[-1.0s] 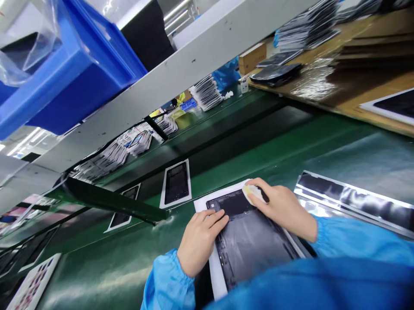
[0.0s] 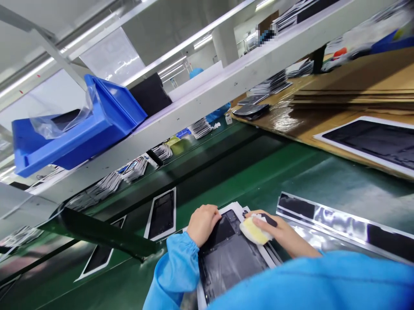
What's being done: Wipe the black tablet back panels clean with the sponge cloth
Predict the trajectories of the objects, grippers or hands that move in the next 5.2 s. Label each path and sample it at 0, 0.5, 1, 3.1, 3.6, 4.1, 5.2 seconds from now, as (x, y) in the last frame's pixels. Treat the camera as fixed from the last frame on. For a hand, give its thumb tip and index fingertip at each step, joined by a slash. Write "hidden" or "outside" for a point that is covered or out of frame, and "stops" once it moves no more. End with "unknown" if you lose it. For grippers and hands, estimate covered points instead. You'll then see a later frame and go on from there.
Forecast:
yellow and white sponge cloth: (255, 230) (269, 254) (240, 169) hidden outside outside (413, 296)
black tablet back panel on white sheet: (230, 258) (223, 257) (228, 176) (191, 196) stops
long glossy black film strip: (346, 226) (346, 226) hidden (332, 231) (333, 229) (345, 238) (349, 264)
left hand: (218, 215)/(219, 218) (209, 204)/(212, 208) (176, 203)/(177, 194) (355, 247)/(352, 226) (359, 243)/(351, 246) (375, 247)/(363, 251) (334, 248)/(333, 247)
right hand: (251, 215)/(248, 218) (262, 238)/(248, 222) (236, 163)/(235, 167) unknown

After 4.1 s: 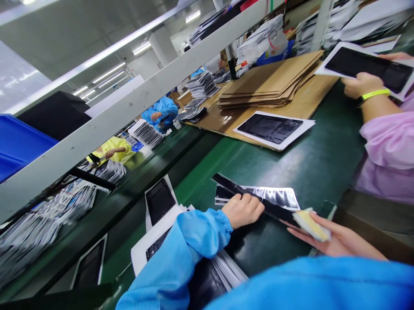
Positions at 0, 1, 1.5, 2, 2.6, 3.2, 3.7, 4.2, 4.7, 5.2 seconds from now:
yellow and white sponge cloth: (312, 225) (266, 230) hidden hidden (182, 226) stops
long glossy black film strip: (259, 201) (258, 220) (237, 208) stops
small black film patch: hidden (243, 224) (165, 241) (173, 240) stops
left hand: (256, 205)/(255, 209) (235, 217)/(236, 216) (151, 238)/(155, 240) (158, 239)/(160, 243) (160, 239)/(161, 242) (160, 239)/(161, 242) (161, 238)/(162, 242) (161, 239)/(163, 242) (163, 242)/(164, 241) (165, 243)/(165, 240)
right hand: (301, 212)/(290, 214) (255, 218)/(250, 217) unknown

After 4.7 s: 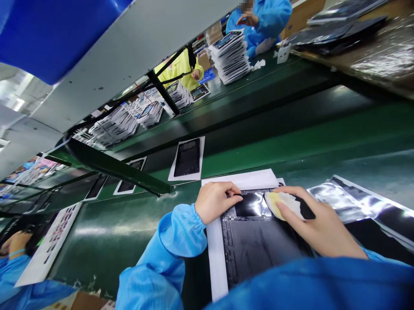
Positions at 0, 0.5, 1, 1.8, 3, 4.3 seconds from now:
yellow and white sponge cloth: (283, 205) (282, 205) (282, 205) (283, 201) (291, 189) (408, 228)
black tablet back panel on white sheet: (264, 241) (264, 241) (264, 241) (264, 241) (255, 228) (235, 136)
left hand: (241, 198)/(239, 195) (242, 200)/(240, 195) (232, 214)/(244, 211) (230, 215)/(243, 208) (251, 187)/(248, 187) (223, 129)/(222, 130)
right hand: (277, 201)/(274, 193) (276, 201)/(273, 194) (276, 199)/(273, 195) (276, 196)/(272, 193) (289, 172)/(277, 179) outside/(389, 195)

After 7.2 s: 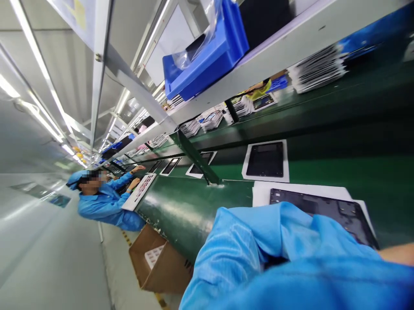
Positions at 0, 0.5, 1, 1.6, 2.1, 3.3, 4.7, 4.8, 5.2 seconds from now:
yellow and white sponge cloth: hidden hidden outside (360, 215) (352, 216) (346, 215) stops
small black film patch: hidden hidden (300, 187) (312, 203) (311, 205) (310, 205) (306, 204) (306, 204) (309, 204)

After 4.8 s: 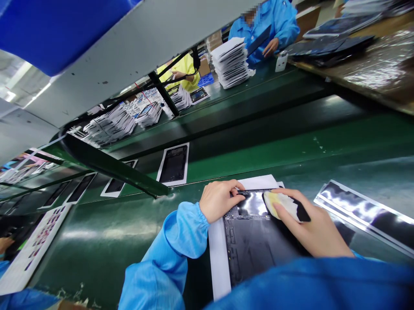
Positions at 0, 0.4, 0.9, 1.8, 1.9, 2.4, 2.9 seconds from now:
yellow and white sponge cloth: (281, 205) (281, 205) (274, 205) (309, 191) (313, 189) (293, 186) (306, 201)
black tablet back panel on white sheet: (264, 239) (264, 239) (264, 239) (264, 239) (264, 239) (258, 219) (258, 223)
left hand: (242, 196)/(243, 191) (236, 201)/(239, 194) (231, 213)/(243, 205) (271, 221)/(283, 216) (265, 206)/(273, 199) (244, 184)/(245, 191) (245, 183)/(245, 190)
right hand: (274, 202)/(271, 193) (275, 203)/(271, 193) (266, 200)/(263, 196) (308, 185)/(302, 190) (309, 180)/(304, 191) (289, 173)/(279, 179) (310, 182)/(290, 177)

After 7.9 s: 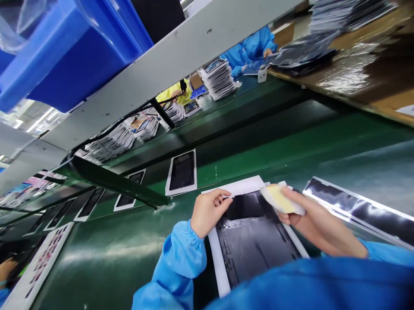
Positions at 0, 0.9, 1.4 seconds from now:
yellow and white sponge cloth: (281, 199) (265, 204) (262, 205)
right hand: (277, 187)/(272, 191) (259, 199)/(257, 192) (257, 201)/(254, 195)

